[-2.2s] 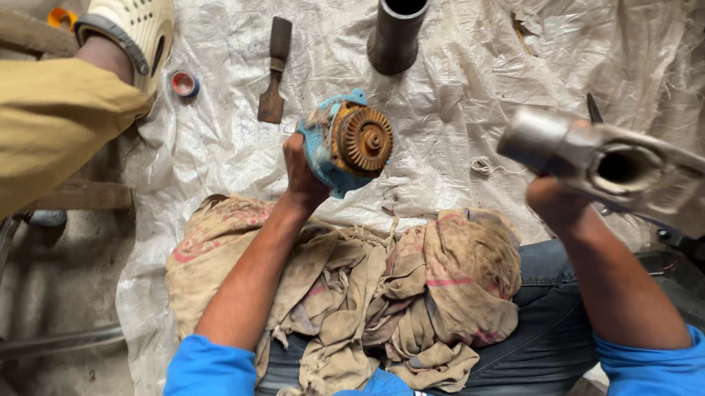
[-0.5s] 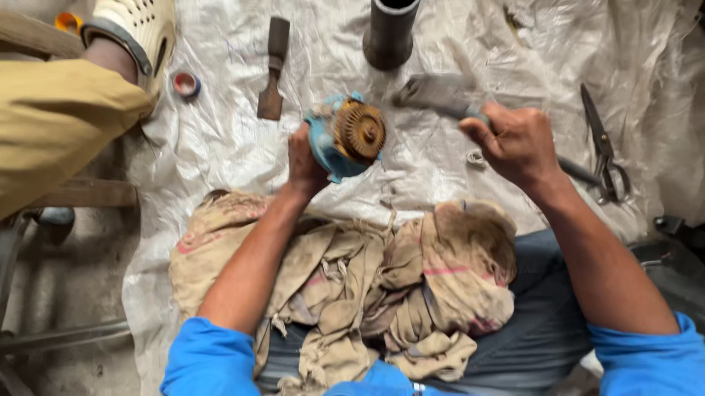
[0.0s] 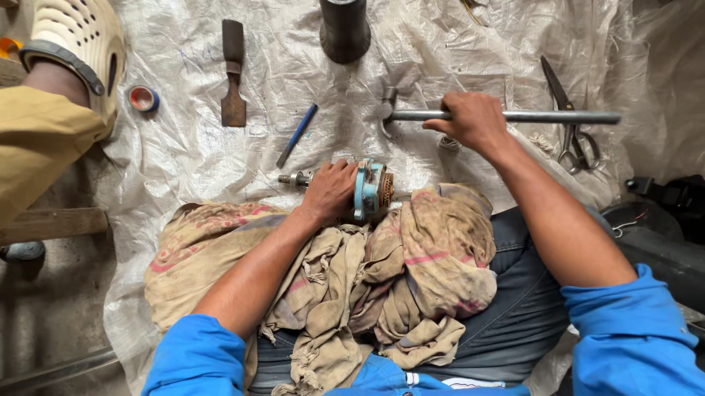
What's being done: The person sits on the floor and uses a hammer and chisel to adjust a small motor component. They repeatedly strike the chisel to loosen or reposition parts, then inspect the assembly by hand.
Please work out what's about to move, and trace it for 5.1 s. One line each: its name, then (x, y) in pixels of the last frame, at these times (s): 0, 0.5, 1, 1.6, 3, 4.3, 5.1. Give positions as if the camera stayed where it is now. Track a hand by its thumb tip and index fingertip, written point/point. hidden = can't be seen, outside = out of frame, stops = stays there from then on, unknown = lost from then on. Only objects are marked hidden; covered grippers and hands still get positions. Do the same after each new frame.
motor rotor with blue housing and brass impeller: (350, 187) (349, 181) (352, 181) (348, 186) (337, 181) (335, 177) (329, 176)
claw hammer with long metal handle: (485, 116) (462, 116) (462, 116) (462, 116) (462, 116) (464, 115) (487, 125)
thin blue chisel: (297, 135) (297, 135) (297, 135) (301, 137) (361, 172) (368, 166) (363, 171)
left hand: (352, 188)/(356, 172) (340, 201)/(340, 165) (342, 188)/(354, 160) (305, 140)/(297, 130) (379, 180)/(368, 170) (390, 170)/(391, 165) (386, 171)/(387, 171)
right hand: (429, 127)/(451, 115) (385, 210)/(378, 153) (390, 207)/(379, 156) (388, 208)/(376, 155) (388, 205)/(371, 155) (425, 132)/(425, 106) (442, 144)/(483, 130)

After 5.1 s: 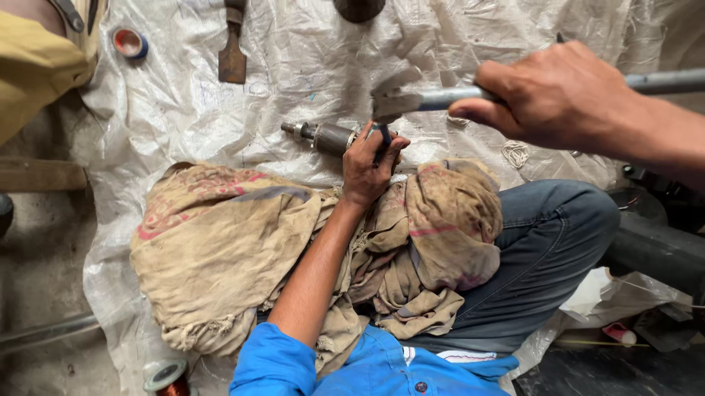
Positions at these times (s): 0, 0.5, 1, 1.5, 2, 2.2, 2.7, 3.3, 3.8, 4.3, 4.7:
claw hammer with long metal handle: (534, 92) (518, 61) (528, 24) (531, 75) (546, 82) (534, 18) (538, 102) (533, 28) (531, 50) (541, 96) (549, 80)
thin blue chisel: (383, 136) (380, 137) (381, 141) (385, 138) (384, 144) (386, 142) (390, 147) (381, 155) (381, 154) (388, 151) (385, 150)
left hand: (403, 139)/(403, 140) (399, 143)/(396, 144) (399, 143)/(397, 145) (406, 145)/(394, 145) (403, 146)/(393, 146) (405, 150)/(395, 149) (405, 145)/(392, 149) (399, 152)/(390, 152) (401, 151)/(394, 153) stops
right hand: (473, 112)/(516, 100) (464, 85)/(519, 72) (464, 66)/(503, 74) (473, 85)/(498, 97) (491, 110)/(534, 99) (471, 73)/(505, 67) (456, 113)/(509, 92) (481, 80)/(527, 79) (468, 96)/(521, 93) (469, 114)/(519, 103) (462, 114)/(520, 96)

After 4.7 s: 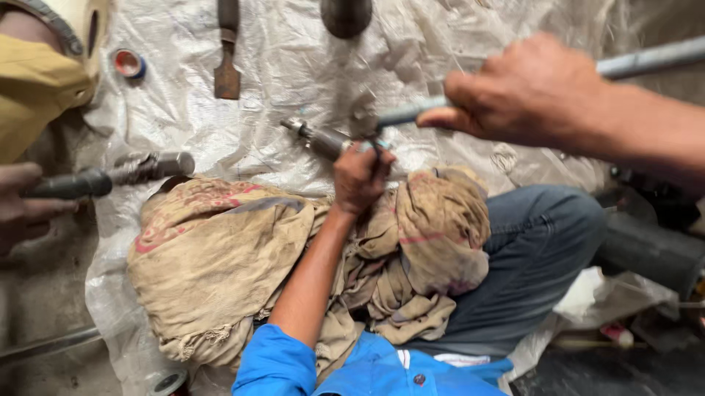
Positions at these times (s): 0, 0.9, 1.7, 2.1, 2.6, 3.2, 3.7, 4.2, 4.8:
motor rotor with blue housing and brass impeller: (333, 145) (329, 147) (329, 147) (329, 143) (332, 144) (333, 137) (333, 142) (334, 151) (349, 152)
claw hammer with long metal handle: (518, 88) (509, 43) (481, 36) (514, 100) (509, 101) (499, 56) (515, 85) (552, 130) (469, 130)
thin blue chisel: (376, 157) (370, 154) (372, 155) (372, 149) (382, 162) (373, 149) (380, 158) (377, 161) (308, 115)
left hand: (395, 156)/(384, 158) (392, 154)/(381, 154) (389, 159)/(380, 160) (389, 157)/(379, 153) (393, 157)/(381, 159) (391, 157)/(383, 158) (394, 158)/(382, 160) (393, 158)/(380, 160) (322, 121)/(324, 115)
right hand: (444, 121)/(498, 103) (447, 90)/(499, 84) (443, 91)/(482, 101) (451, 106)/(482, 113) (441, 123)/(488, 111) (439, 98)/(491, 98) (444, 114)/(494, 95) (480, 142)/(519, 133) (413, 160)/(420, 130)

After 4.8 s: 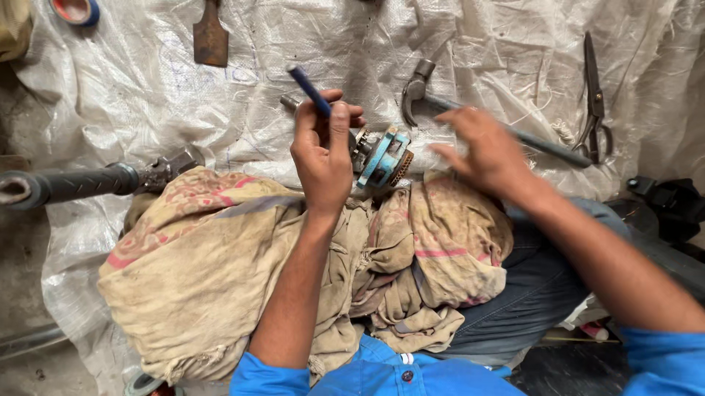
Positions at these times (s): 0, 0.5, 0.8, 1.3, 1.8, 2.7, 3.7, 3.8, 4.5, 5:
motor rotor with blue housing and brass impeller: (365, 150) (372, 142) (369, 140) (367, 135) (366, 137) (361, 137) (358, 146) (354, 153) (350, 146) (348, 143)
thin blue chisel: (317, 99) (351, 97) (385, 115) (355, 116) (341, 99) (349, 103) (349, 116) (353, 120) (356, 124) (354, 118)
left hand: (334, 109)/(336, 99) (361, 112)/(364, 109) (382, 126)/(373, 125) (362, 124)/(354, 132) (357, 108)/(359, 109) (364, 107)/(365, 100) (361, 116)/(345, 117) (365, 123)/(343, 121) (374, 135)/(356, 143) (372, 125)/(352, 136)
right hand: (429, 154)/(441, 118) (395, 181)/(415, 139) (396, 183)/(411, 147) (398, 169)/(411, 127) (390, 178)/(408, 139) (384, 182)/(406, 141) (384, 180)/(387, 124) (384, 174)/(385, 123) (394, 175)/(395, 133) (394, 172)/(397, 129)

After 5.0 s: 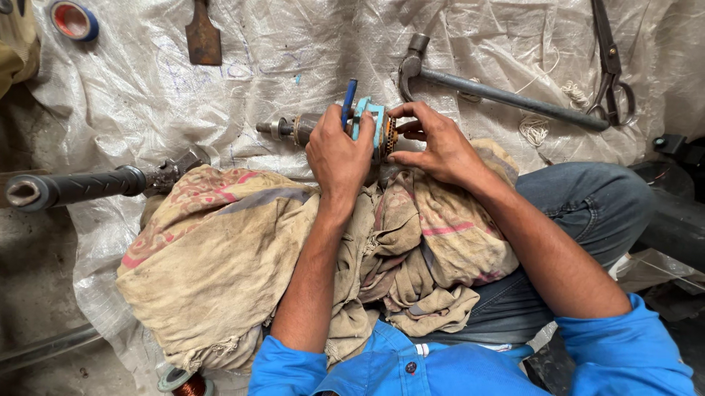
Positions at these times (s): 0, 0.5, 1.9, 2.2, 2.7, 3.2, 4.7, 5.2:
motor rotor with blue housing and brass impeller: (345, 132) (349, 132) (321, 139) (308, 66) (282, 133) (281, 127) (293, 132) (305, 123)
thin blue chisel: (347, 106) (348, 100) hidden hidden (328, 96) stops
small sledgehammer with black grip: (119, 181) (119, 181) (211, 86) (615, 45) (438, 191) (536, 237) (519, 222) (462, 202)
left hand: (367, 112)/(348, 125) (352, 96)/(340, 102) (354, 131)/(352, 107) (316, 93)/(301, 77) (285, 118)/(262, 93) (281, 112)/(259, 83) (309, 121)/(293, 87) (308, 110)/(296, 84)
right hand: (394, 159)/(394, 113) (391, 156)/(396, 112) (213, 113)/(237, 95) (565, 121)/(503, 90) (432, 201)/(420, 208) (477, 240)/(453, 227) (460, 219)/(455, 233) (446, 199)/(439, 219)

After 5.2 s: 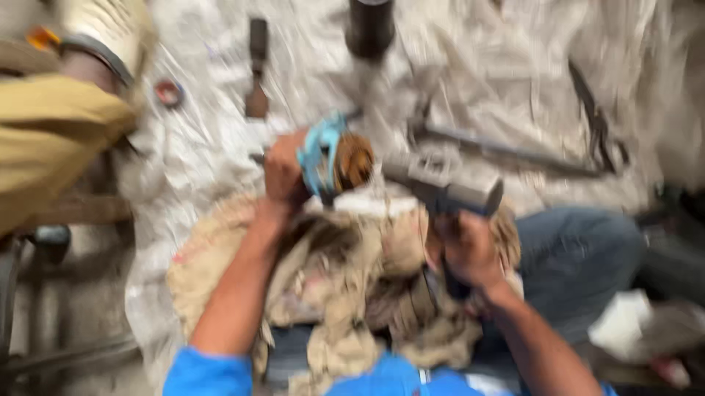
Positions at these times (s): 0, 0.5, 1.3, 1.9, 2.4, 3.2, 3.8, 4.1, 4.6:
motor rotor with blue housing and brass impeller: (326, 160) (322, 165) (323, 164) (330, 125) (325, 133) (328, 131) (329, 137) (331, 134) (328, 128)
small sledgehammer with black grip: (446, 209) (451, 184) (436, 193) (429, 196) (502, 270) (411, 191) (406, 196) (484, 252) (488, 239)
left hand: (328, 149)/(320, 132) (324, 169)/(327, 157) (349, 150)/(328, 148) (309, 138)/(318, 128) (294, 140)/(303, 129) (300, 140)/(312, 128) (298, 137)/(311, 126) (294, 134)/(308, 124) (289, 130)/(300, 116)
right hand: (437, 212)/(437, 234) (463, 181)/(436, 207) (439, 191)/(422, 213) (421, 210)/(417, 217) (452, 262)/(432, 234) (403, 208)/(407, 206) (409, 210)/(412, 211) (419, 233)/(421, 231) (424, 218)/(425, 213)

